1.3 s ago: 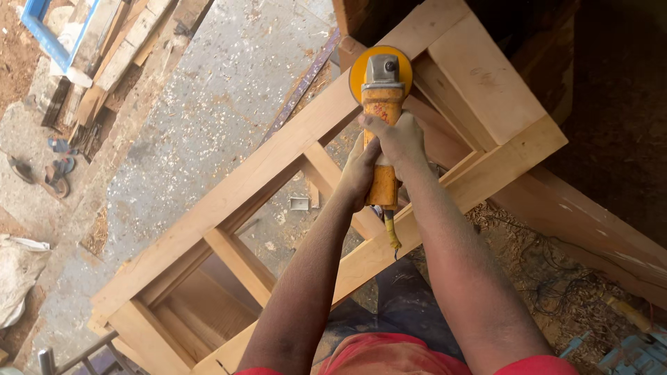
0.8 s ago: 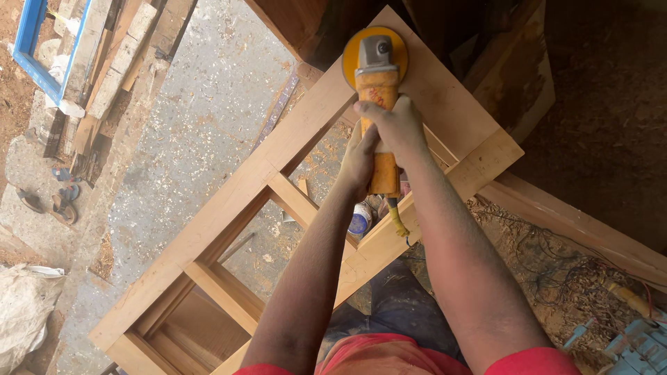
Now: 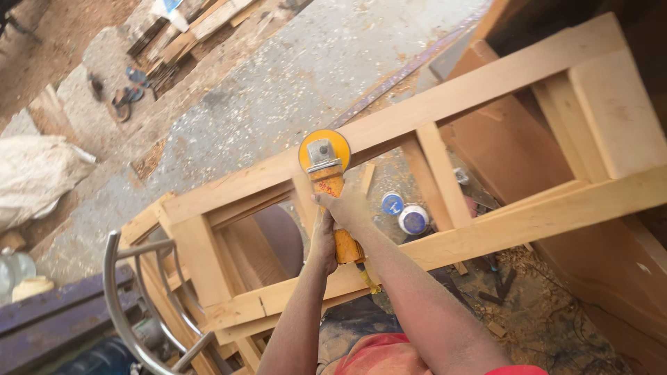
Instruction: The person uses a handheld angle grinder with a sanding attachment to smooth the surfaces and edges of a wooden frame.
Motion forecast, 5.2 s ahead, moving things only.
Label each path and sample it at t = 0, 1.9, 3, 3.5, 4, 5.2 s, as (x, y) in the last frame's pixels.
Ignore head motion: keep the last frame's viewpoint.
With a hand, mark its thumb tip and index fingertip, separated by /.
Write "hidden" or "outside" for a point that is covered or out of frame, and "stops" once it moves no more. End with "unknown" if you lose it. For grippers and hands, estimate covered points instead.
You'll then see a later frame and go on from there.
yellow angle grinder: (330, 190) outside outside outside outside (337, 361)
long wooden frame with three openings: (396, 187) (374, 194) (432, 284) (369, 206) (375, 225) (276, 368)
left hand: (326, 203)/(338, 196) (404, 271)/(410, 240) (382, 238)/(378, 249) (362, 160)/(345, 135) (372, 160)/(354, 123) outside
right hand: (316, 197)/(346, 179) outside outside outside outside outside/(322, 361)

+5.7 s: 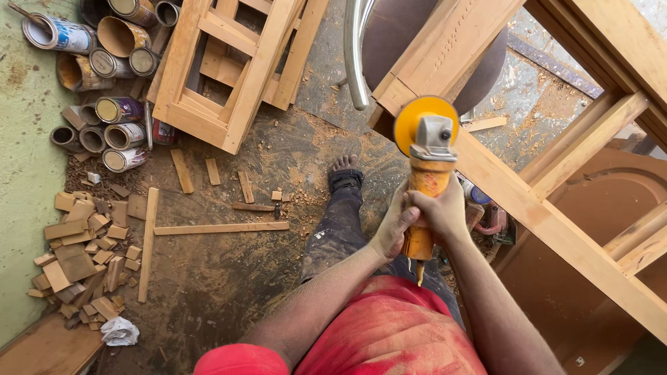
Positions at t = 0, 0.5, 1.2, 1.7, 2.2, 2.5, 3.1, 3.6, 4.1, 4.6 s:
yellow angle grinder: (428, 178) (427, 171) (454, 117) (477, 26) (408, 116) (490, 38) (431, 76) (474, 13) outside (424, 76)
left hand: (414, 209)/(413, 174) (411, 199)/(414, 173) (447, 141)/(447, 126) (474, 55)/(463, 47) (412, 141)/(415, 126) (491, 70)/(480, 53) (441, 101)/(433, 83) (487, 39)/(482, 22) outside (439, 95)/(427, 80)
right hand: (411, 194)/(426, 174) (404, 184)/(423, 163) (446, 115)/(454, 113) (463, 23)/(472, 24) (401, 126)/(417, 104) (473, 40)/(477, 33) (418, 90)/(432, 72) (461, 25)/(471, 10) outside (413, 88)/(423, 65)

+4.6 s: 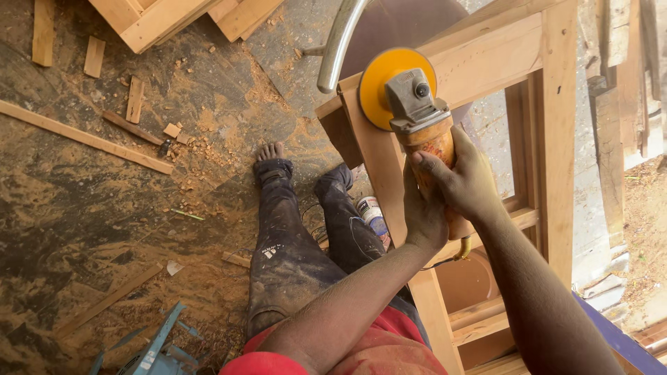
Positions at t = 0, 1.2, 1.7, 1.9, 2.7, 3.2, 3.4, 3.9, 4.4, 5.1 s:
yellow angle grinder: (429, 146) (551, 124) (542, 171) (535, 197) (536, 309) (516, 202) (507, 138) (456, 102) (386, 123) (327, 146)
left hand: (439, 174)/(424, 147) (556, 157)/(530, 130) (535, 198)/(518, 169) (531, 222)/(520, 198) (532, 324)/(514, 287) (506, 215)/(495, 192) (500, 151)/(484, 137) (442, 119)/(428, 122) (374, 144)/(366, 135) (318, 170)/(317, 158)
right hand: (418, 153)/(431, 134) (555, 122)/(545, 113) (543, 167)/(538, 159) (536, 195)/(531, 189) (547, 306)/(537, 297) (522, 198)/(516, 198) (508, 131)/(502, 139) (456, 96)/(460, 109) (379, 124)/(394, 130) (319, 154)/(341, 150)

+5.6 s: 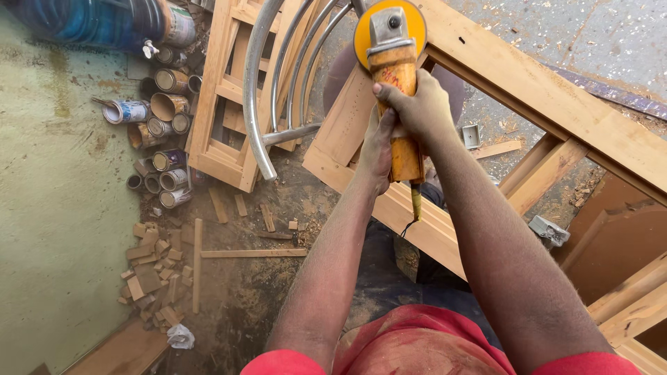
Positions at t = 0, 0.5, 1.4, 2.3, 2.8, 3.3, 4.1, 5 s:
yellow angle grinder: (396, 83) (357, 171) (332, 249) (357, 184) (363, 274) (434, 338) outside (352, 209)
left hand: (387, 112)/(402, 107) (352, 198)/(360, 176) (330, 277)/(349, 247) (351, 219)/(362, 189) (354, 310)/(373, 281) (422, 361)/(431, 332) outside/(505, 348) (333, 235)/(346, 220)
right hand: (376, 91)/(401, 90) (341, 182)/(371, 166) (322, 267)/(345, 234) (343, 200)/(369, 183) (344, 301)/(376, 273) (415, 355)/(449, 329) (510, 372)/(529, 364) (328, 220)/(366, 209)

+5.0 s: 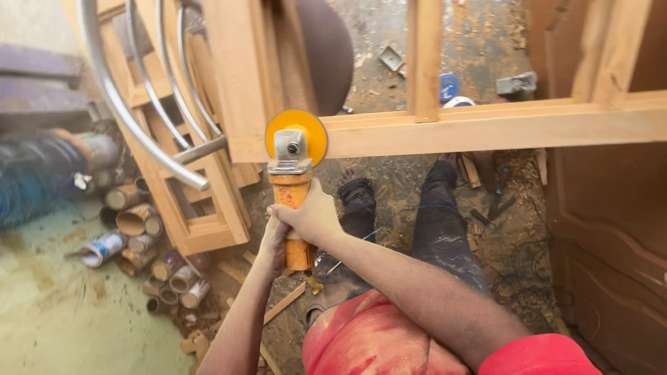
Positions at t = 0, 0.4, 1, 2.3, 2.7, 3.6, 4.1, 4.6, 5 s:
yellow angle grinder: (292, 190) (479, 169) outside outside outside outside outside outside outside
left hand: (287, 216)/(303, 202) (464, 188)/(460, 180) outside/(666, 141) outside/(650, 141) outside outside outside outside outside
right hand: (275, 209)/(305, 182) (471, 170)/(481, 160) outside outside outside outside outside outside outside

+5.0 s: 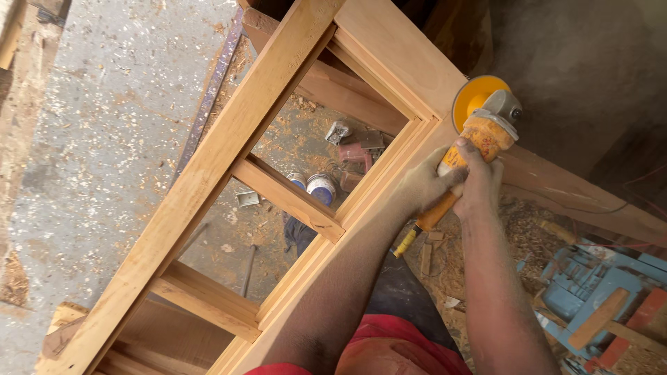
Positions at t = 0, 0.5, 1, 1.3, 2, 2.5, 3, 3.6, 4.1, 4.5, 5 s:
yellow angle grinder: (474, 149) (351, 52) (341, 90) (435, 125) (296, 59) (436, 164) (483, 184) (393, 90) (500, 184) (421, 63) (316, 140)
left hand: (463, 170)/(449, 147) (344, 76)/(351, 71) (332, 114)/(343, 116) (420, 144)/(422, 134) (295, 89)/(315, 103) (431, 190)/(427, 172) (476, 207)/(463, 181) (394, 113)/(391, 101) (498, 208)/(479, 179) (424, 86)/(419, 74) (321, 160)/(317, 140)
right hand: (461, 143)/(467, 145) (330, 56)/(335, 58) (320, 94)/(336, 93) (413, 122)/(417, 117) (274, 70)/(296, 64) (418, 171)/(424, 158) (468, 182)/(468, 175) (377, 95)/(383, 88) (486, 180)/(487, 171) (407, 66)/(409, 64) (300, 156)/(305, 144)

